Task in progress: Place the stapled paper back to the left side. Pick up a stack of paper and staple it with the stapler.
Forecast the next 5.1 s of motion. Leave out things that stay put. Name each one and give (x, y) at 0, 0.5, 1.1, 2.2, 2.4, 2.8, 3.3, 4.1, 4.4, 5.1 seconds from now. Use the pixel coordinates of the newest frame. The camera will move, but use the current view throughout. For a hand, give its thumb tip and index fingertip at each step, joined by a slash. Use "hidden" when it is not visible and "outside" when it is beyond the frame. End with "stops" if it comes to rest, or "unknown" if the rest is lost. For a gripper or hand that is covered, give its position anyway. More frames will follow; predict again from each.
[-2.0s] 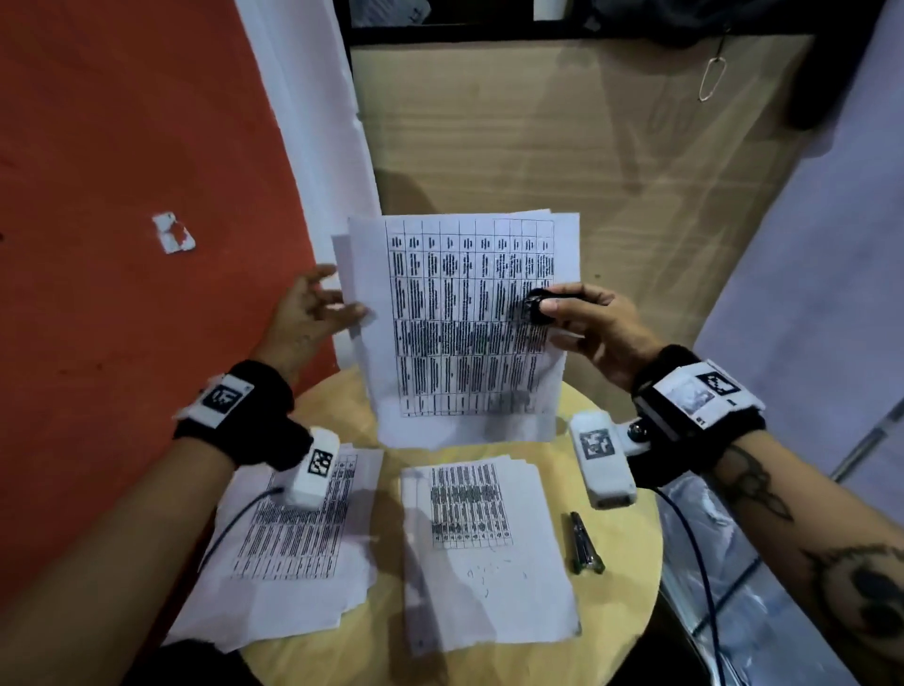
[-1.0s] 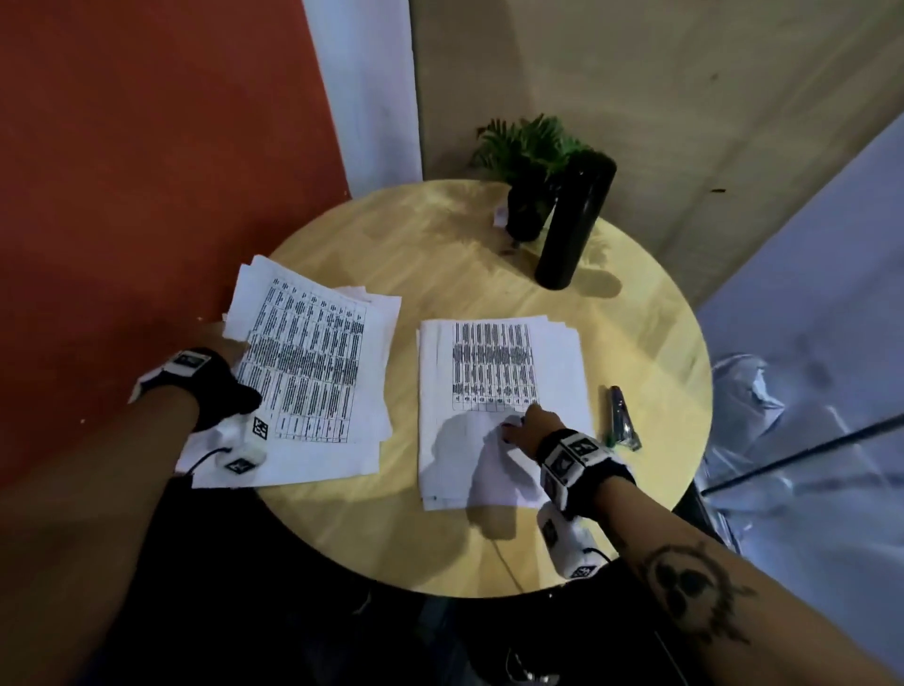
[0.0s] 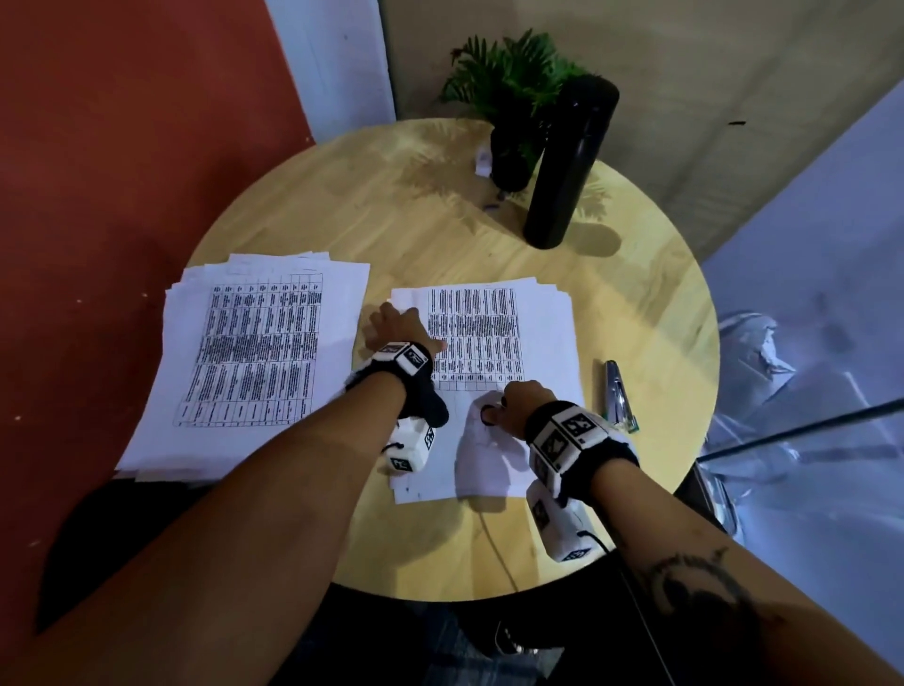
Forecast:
small black and orange stapler: (490, 413) (492, 414) (515, 388) (663, 89) outside hidden hidden hidden hidden hidden
set of printed sheets with short table: (480, 386) (481, 380) (471, 364) (488, 225) (484, 145) hidden hidden hidden hidden hidden
left hand: (446, 343)/(413, 316) (449, 332)/(378, 300) (435, 340)/(410, 312) outside outside unknown
right hand: (489, 404)/(509, 404) (489, 407)/(509, 408) (504, 383)/(519, 399) (578, 174)/(589, 47) (614, 14)/outside unknown

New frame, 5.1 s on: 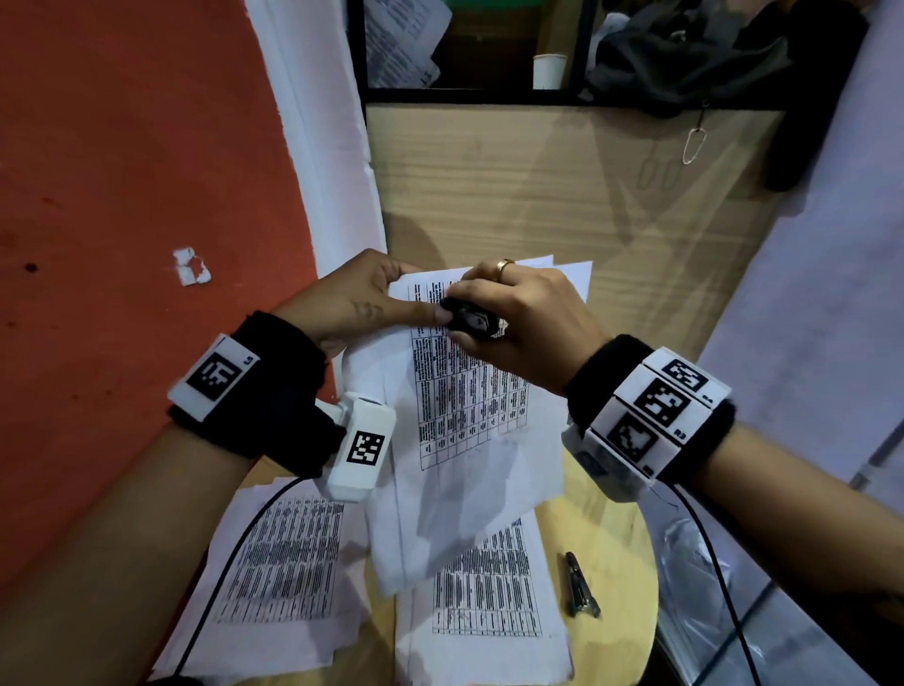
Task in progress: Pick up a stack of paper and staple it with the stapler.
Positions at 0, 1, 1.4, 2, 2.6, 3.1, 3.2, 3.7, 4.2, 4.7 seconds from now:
small black and orange stapler: (473, 318) (509, 332) (511, 326) (507, 331) (495, 318) (491, 320) (489, 322) (491, 321) (517, 314) (527, 371)
set of printed sheets with short table: (466, 417) (458, 379) (459, 393) (469, 398) (492, 411) (490, 417) (492, 420) (494, 417) (462, 389) (459, 403)
left hand: (458, 330)/(459, 312) (445, 296)/(426, 282) (450, 317)/(442, 319) (479, 331)/(463, 318) (477, 322)/(458, 325) (482, 324)/(465, 319) (476, 323)/(466, 318) (474, 324)/(474, 316) (473, 314)/(464, 312) (457, 310)/(443, 312)
right hand: (453, 331)/(448, 300) (490, 341)/(495, 318) (487, 361)/(484, 319) (478, 363)/(483, 324) (482, 342)/(474, 290) (480, 338)/(469, 301) (477, 337)/(467, 304) (473, 325)/(470, 305) (486, 326)/(494, 294) (497, 388)/(510, 365)

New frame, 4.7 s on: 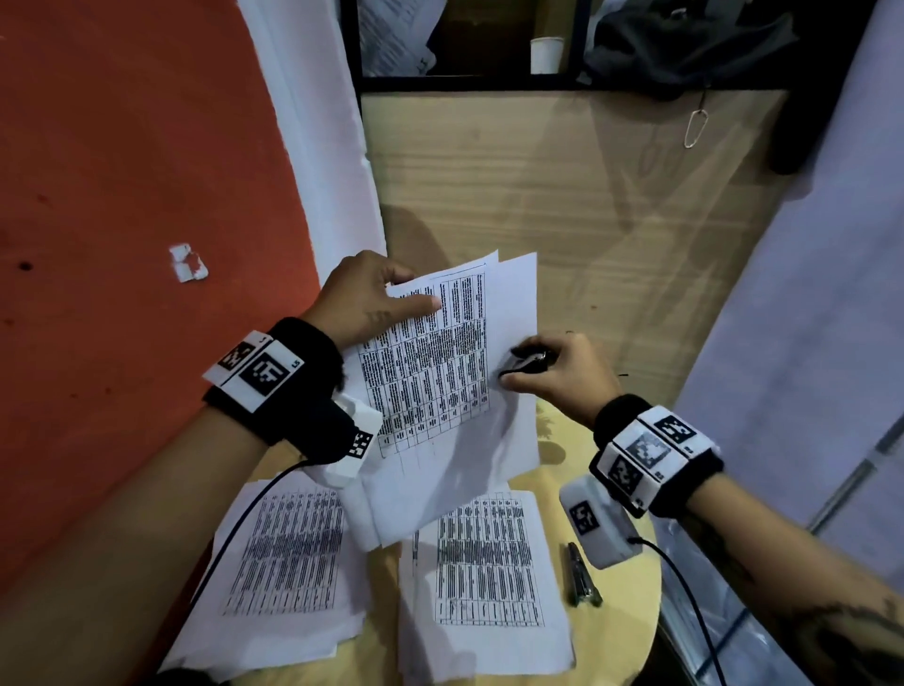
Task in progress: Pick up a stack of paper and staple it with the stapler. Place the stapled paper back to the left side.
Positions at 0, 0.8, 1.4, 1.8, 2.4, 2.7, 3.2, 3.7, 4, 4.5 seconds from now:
small black and orange stapler: (524, 362) (537, 343) (521, 437) (502, 544) (493, 585) (495, 585) (492, 583) (494, 584) (497, 581) (535, 459)
set of printed sheets with short table: (441, 396) (463, 374) (335, 456) (285, 545) (307, 543) stops
set of printed sheets with long table: (487, 584) (487, 584) (487, 584) (487, 584) (487, 584) (487, 584) (484, 577) (474, 583) (476, 569) (468, 495)
left hand: (450, 301)/(436, 303) (377, 326)/(352, 325) (271, 427)/(273, 423) (241, 522)/(230, 514) (344, 471)/(332, 452) (456, 562)/(419, 504) (450, 535)/(394, 507) (423, 557)/(421, 574) (441, 543)/(403, 526) (424, 497)/(420, 482)
right hand: (494, 380)/(507, 356) (540, 350)/(524, 328) (518, 433)/(520, 431) (485, 551)/(500, 546) (483, 600)/(499, 586) (485, 604)/(504, 590) (481, 596)/(501, 601) (481, 597)/(503, 604) (484, 594)/(504, 598) (526, 472)/(536, 448)

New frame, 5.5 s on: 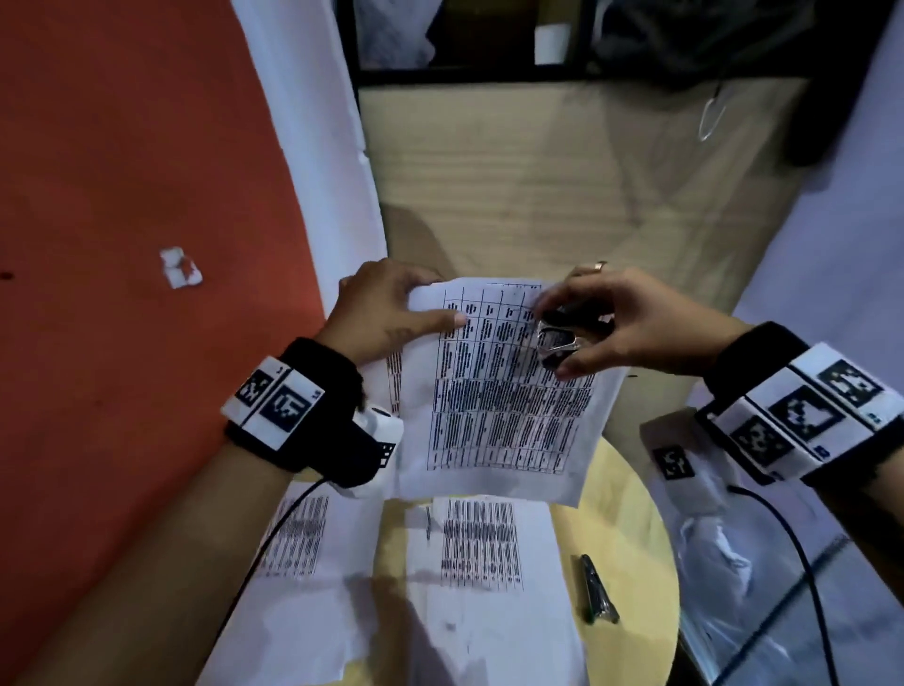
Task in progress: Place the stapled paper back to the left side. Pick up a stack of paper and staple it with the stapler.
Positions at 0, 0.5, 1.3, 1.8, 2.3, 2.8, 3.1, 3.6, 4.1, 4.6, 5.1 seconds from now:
small black and orange stapler: (569, 337) (589, 311) (515, 283) (505, 293) (505, 286) (521, 259) (535, 271) (543, 299) (551, 298) (552, 276) (529, 278)
set of printed sheets with long table: (494, 393) (500, 379) (520, 400) (503, 410) (507, 393) (507, 355) (476, 357) (483, 383) (482, 374) (489, 380) (521, 401)
left hand: (480, 316)/(465, 311) (487, 275)/(465, 284) (507, 270)/(480, 279) (493, 291)/(481, 292) (482, 282)/(486, 272) (483, 241)/(475, 250) (457, 245)/(448, 253) (481, 271)/(464, 276) (470, 285)/(439, 293) (503, 285)/(495, 282) (507, 276)/(496, 282)
right hand: (552, 376)/(529, 316) (562, 359)/(537, 287) (511, 306)/(497, 258) (498, 303)/(487, 274) (485, 284)/(485, 272) (485, 271)/(493, 235) (503, 284)/(509, 252) (519, 334)/(511, 279) (523, 340)/(510, 289) (518, 314)/(517, 259) (518, 295)/(506, 257)

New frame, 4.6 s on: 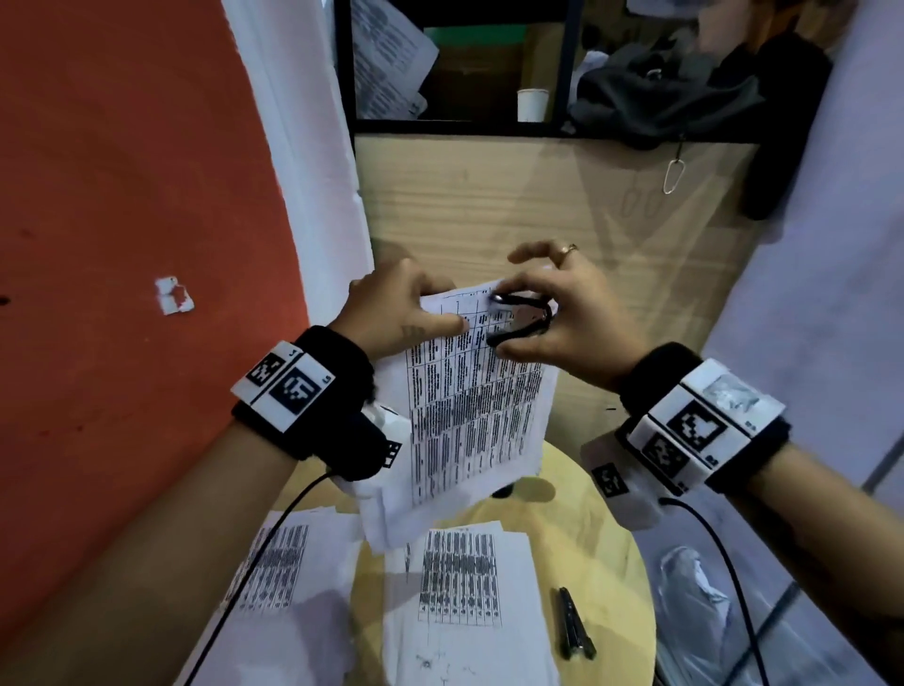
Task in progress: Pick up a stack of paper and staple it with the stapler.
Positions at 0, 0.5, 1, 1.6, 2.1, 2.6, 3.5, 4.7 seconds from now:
small black and orange stapler: (523, 317) (501, 319) (495, 322) (492, 322) (510, 310) (518, 321) (528, 379) (496, 522)
set of printed sheets with long table: (463, 410) (491, 430) (501, 439) (488, 425) (484, 401) (477, 399) (460, 427) (277, 510)
left hand: (478, 324)/(471, 321) (482, 316)/(471, 322) (493, 323)/(471, 323) (476, 323)/(482, 311) (489, 298)/(487, 299) (472, 298)/(464, 301) (451, 342)/(455, 337) (244, 470)/(229, 466)
right hand: (492, 351)/(491, 301) (492, 333)/(481, 300) (486, 329)/(480, 309) (477, 322)/(475, 312) (483, 317)/(487, 290) (491, 332)/(505, 316) (514, 396)/(518, 365) (485, 524)/(492, 526)

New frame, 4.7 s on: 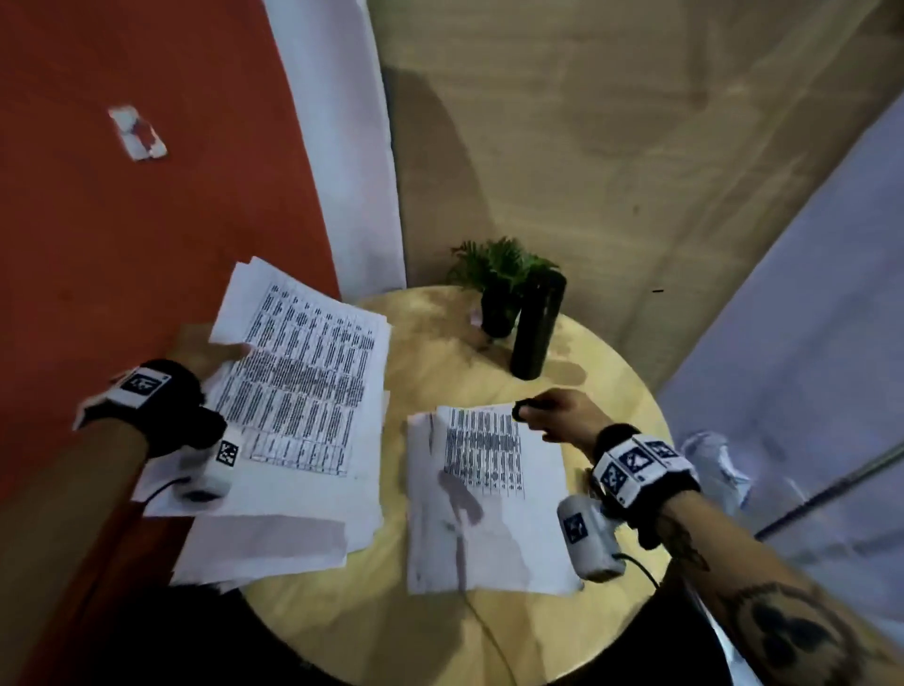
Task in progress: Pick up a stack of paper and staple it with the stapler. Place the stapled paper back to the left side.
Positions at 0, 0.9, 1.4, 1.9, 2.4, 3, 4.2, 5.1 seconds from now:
small black and orange stapler: (528, 409) (505, 495) (505, 499) (508, 500) (541, 428) (580, 297) (659, 174) (560, 172)
set of printed sheets with long table: (290, 389) (295, 474) stops
set of printed sheets with short table: (487, 498) (487, 498) (488, 487) (488, 488) (488, 416) (494, 347) (592, 333) (586, 364)
left hand: (251, 347)/(235, 342) (404, 414)/(395, 391) (460, 458)/(442, 428) (455, 472)/(429, 483) (435, 423)/(429, 412) (440, 325)/(426, 299) (541, 160)/(524, 157) (546, 142)/(493, 173)
right hand: (517, 411)/(523, 412) (500, 494)/(515, 508) (499, 497)/(518, 506) (499, 499)/(520, 507) (522, 437)/(537, 423) (555, 319)/(549, 281) (591, 224)/(598, 146) (548, 203)/(524, 131)

